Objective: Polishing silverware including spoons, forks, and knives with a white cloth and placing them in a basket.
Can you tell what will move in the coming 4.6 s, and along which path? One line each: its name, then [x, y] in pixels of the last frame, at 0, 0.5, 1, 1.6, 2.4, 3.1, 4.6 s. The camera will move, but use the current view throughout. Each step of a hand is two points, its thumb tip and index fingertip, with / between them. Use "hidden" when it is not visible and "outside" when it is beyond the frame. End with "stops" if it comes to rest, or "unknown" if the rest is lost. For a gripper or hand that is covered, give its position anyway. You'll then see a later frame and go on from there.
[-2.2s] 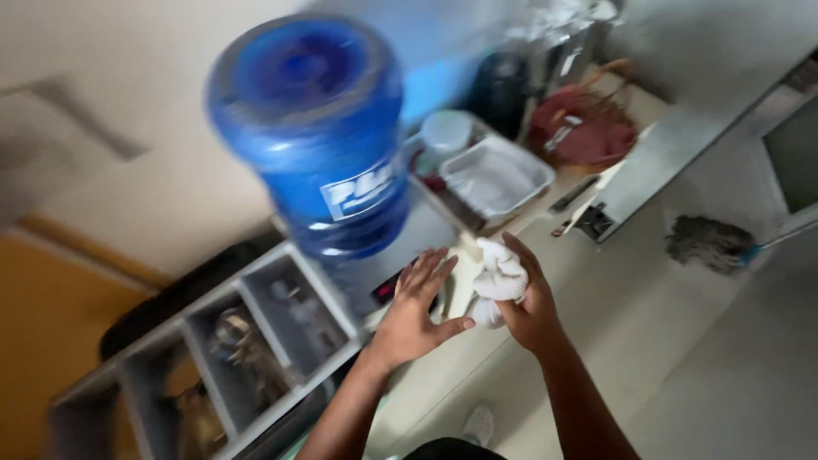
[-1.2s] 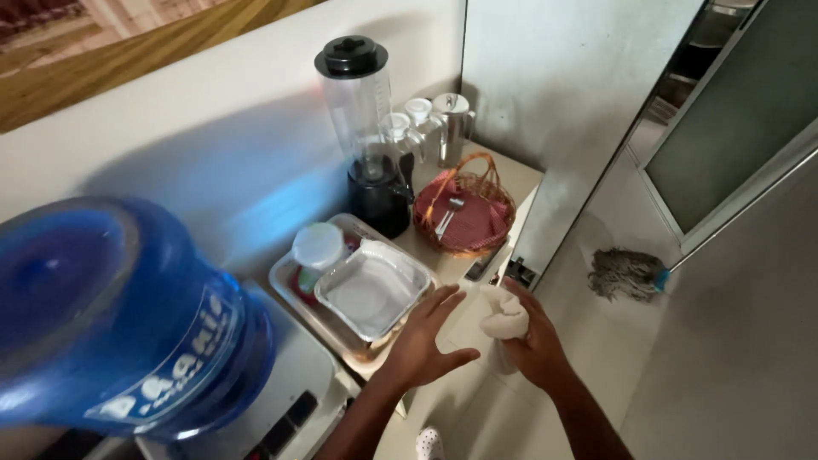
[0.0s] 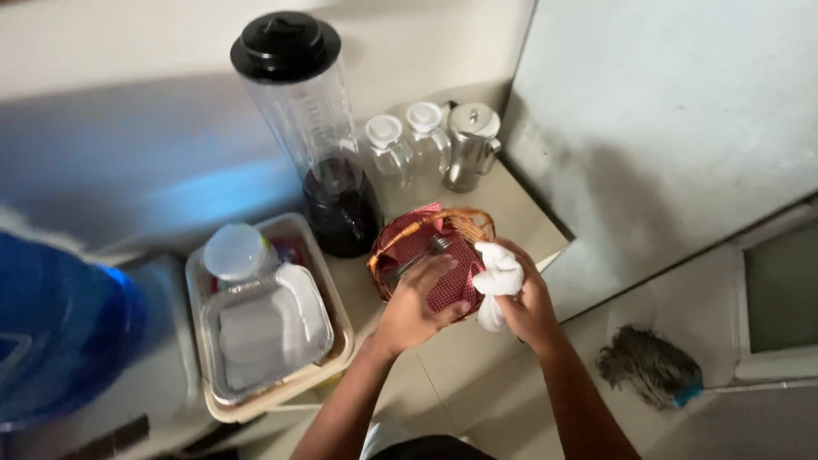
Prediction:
white cloth: [497, 279] [499, 246] [498, 230] [502, 221] [481, 219] [379, 353] outside
silver fork: [422, 258] [422, 258] [422, 258] [439, 261] [442, 252] [370, 373] outside
left hand: [467, 309]/[452, 262] [472, 261]/[463, 240] [458, 234]/[454, 227] [442, 262]/[445, 257] [458, 255]/[454, 245] [380, 393]/[383, 398] outside
right hand: [490, 282]/[493, 250] [489, 251]/[489, 223] [493, 237]/[489, 221] [499, 226]/[491, 209] [491, 231]/[477, 208] [367, 352]/[354, 337] outside

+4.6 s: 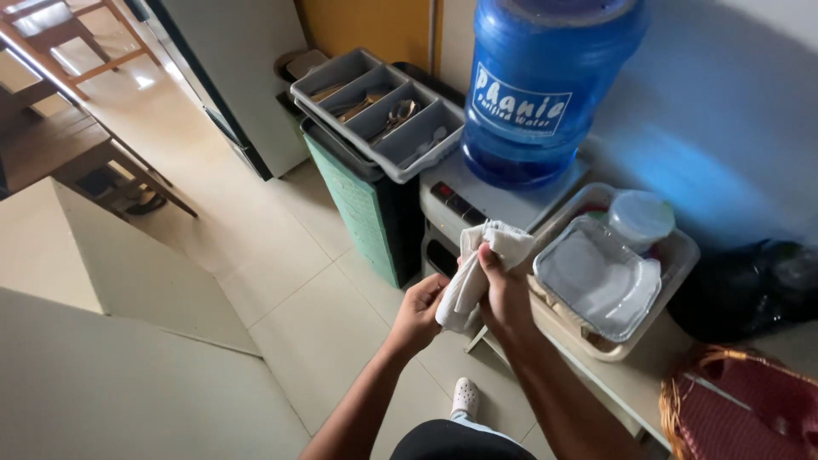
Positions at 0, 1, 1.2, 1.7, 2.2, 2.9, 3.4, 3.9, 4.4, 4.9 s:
white cloth: [478, 266] [509, 194] [499, 179] [402, 156] [374, 148] [380, 149] [414, 119] [426, 120] [418, 88] [403, 86]
silver fork: [455, 279] [486, 205] [472, 203] [397, 154] [394, 137] [391, 114] [392, 73] [410, 76] [389, 78] [381, 78]
left hand: [452, 287]/[456, 297] [484, 218]/[483, 233] [464, 213]/[461, 227] [395, 183]/[386, 188] [356, 171]/[355, 170] [343, 133]/[355, 132] [394, 88]/[405, 87] [405, 66]/[411, 75] [385, 83]/[387, 88] [376, 84]/[374, 91]
right hand: [487, 244]/[486, 237] [505, 189]/[502, 182] [499, 167]/[494, 160] [401, 153]/[397, 146] [370, 137]/[372, 134] [367, 152]/[371, 147] [401, 120]/[405, 118] [421, 111]/[427, 108] [412, 86]/[418, 78] [401, 89]/[409, 76]

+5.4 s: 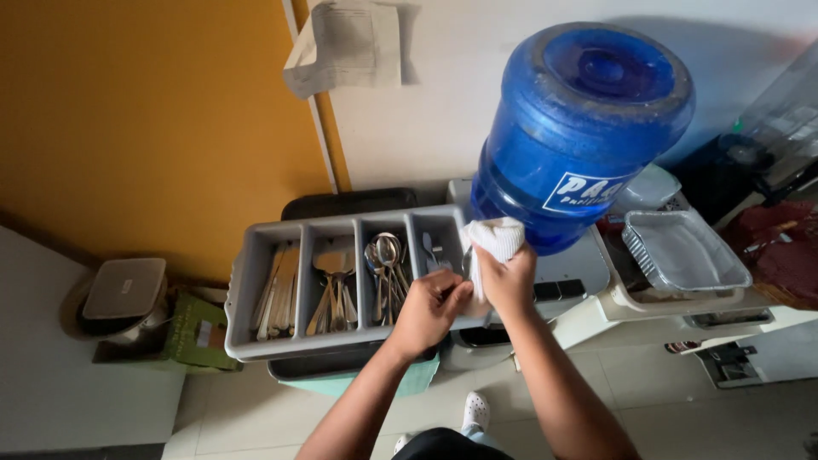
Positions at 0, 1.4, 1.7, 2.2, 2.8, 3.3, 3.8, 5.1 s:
white cloth: [491, 249] [509, 236] [491, 240] [517, 241] [473, 244] [475, 246] [587, 294] outside
silver fork: [460, 277] [441, 227] [470, 266] [433, 253] [429, 261] [431, 273] [431, 273] hidden
left hand: [469, 288]/[461, 296] [457, 230]/[462, 245] [483, 266]/[479, 276] [443, 252]/[454, 254] [441, 254]/[424, 235] [456, 257]/[437, 233] [532, 314]/[516, 261] outside
right hand: [476, 248]/[479, 233] [495, 245]/[492, 230] [485, 243]/[479, 228] [503, 241]/[510, 226] [464, 249]/[463, 235] [467, 253]/[465, 238] [573, 291]/[581, 276] outside

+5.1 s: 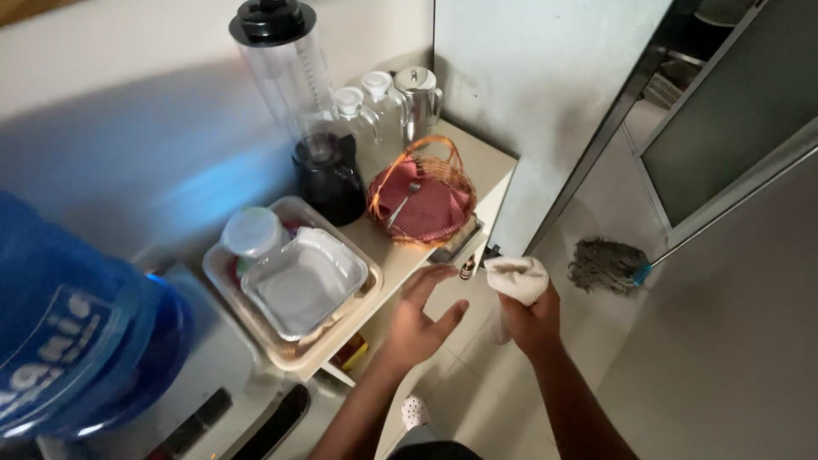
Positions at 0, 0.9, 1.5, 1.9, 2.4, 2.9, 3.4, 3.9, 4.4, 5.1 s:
white cloth: [515, 281] [493, 151] [488, 145] [487, 142] [489, 115] [474, 121] [454, 211] [411, 322] [348, 403] [226, 402]
silver fork: [401, 204] [401, 204] [401, 204] [423, 186] [444, 169] [442, 162] [452, 239] [415, 352] [356, 443] [253, 443]
left hand: [465, 306]/[455, 271] [469, 159]/[453, 145] [454, 162]/[439, 156] [431, 190]/[422, 180] [453, 168]/[453, 158] [443, 171]/[435, 165] [458, 241]/[457, 232] [423, 352]/[429, 352] [365, 454]/[384, 457] [263, 456]/[289, 444]
right hand: [500, 283]/[504, 268] [482, 156]/[480, 144] [481, 150]/[476, 143] [482, 148]/[474, 138] [484, 123]/[477, 112] [479, 125]/[473, 109] [445, 214]/[433, 211] [410, 332]/[389, 321] [329, 415]/[314, 408] [206, 421]/[192, 414]

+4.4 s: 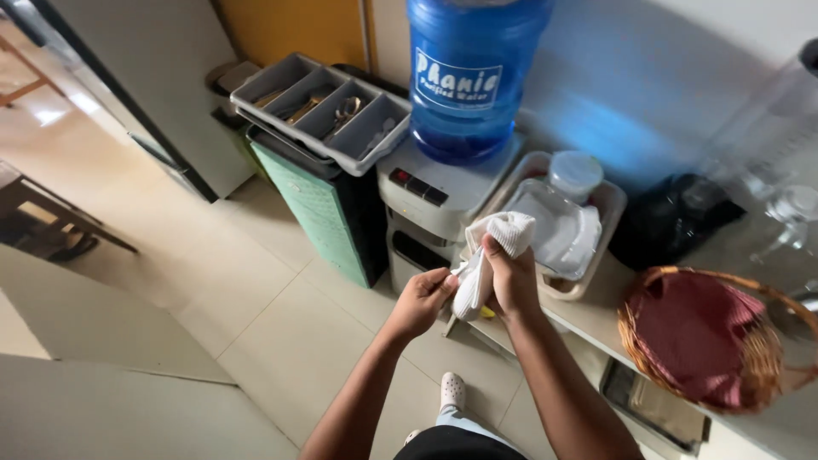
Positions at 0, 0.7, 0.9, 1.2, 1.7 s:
white cloth: [491, 253] [472, 177] [457, 167] [431, 154] [414, 143]
silver fork: [459, 272] [446, 205] [436, 196] [413, 182] [366, 166]
left hand: [456, 278]/[454, 294] [442, 213]/[450, 227] [433, 200]/[433, 220] [408, 182]/[413, 200] [354, 171]/[360, 185]
right hand: [482, 239]/[482, 231] [461, 169]/[461, 161] [446, 160]/[448, 149] [419, 145]/[422, 137] [415, 136]/[424, 123]

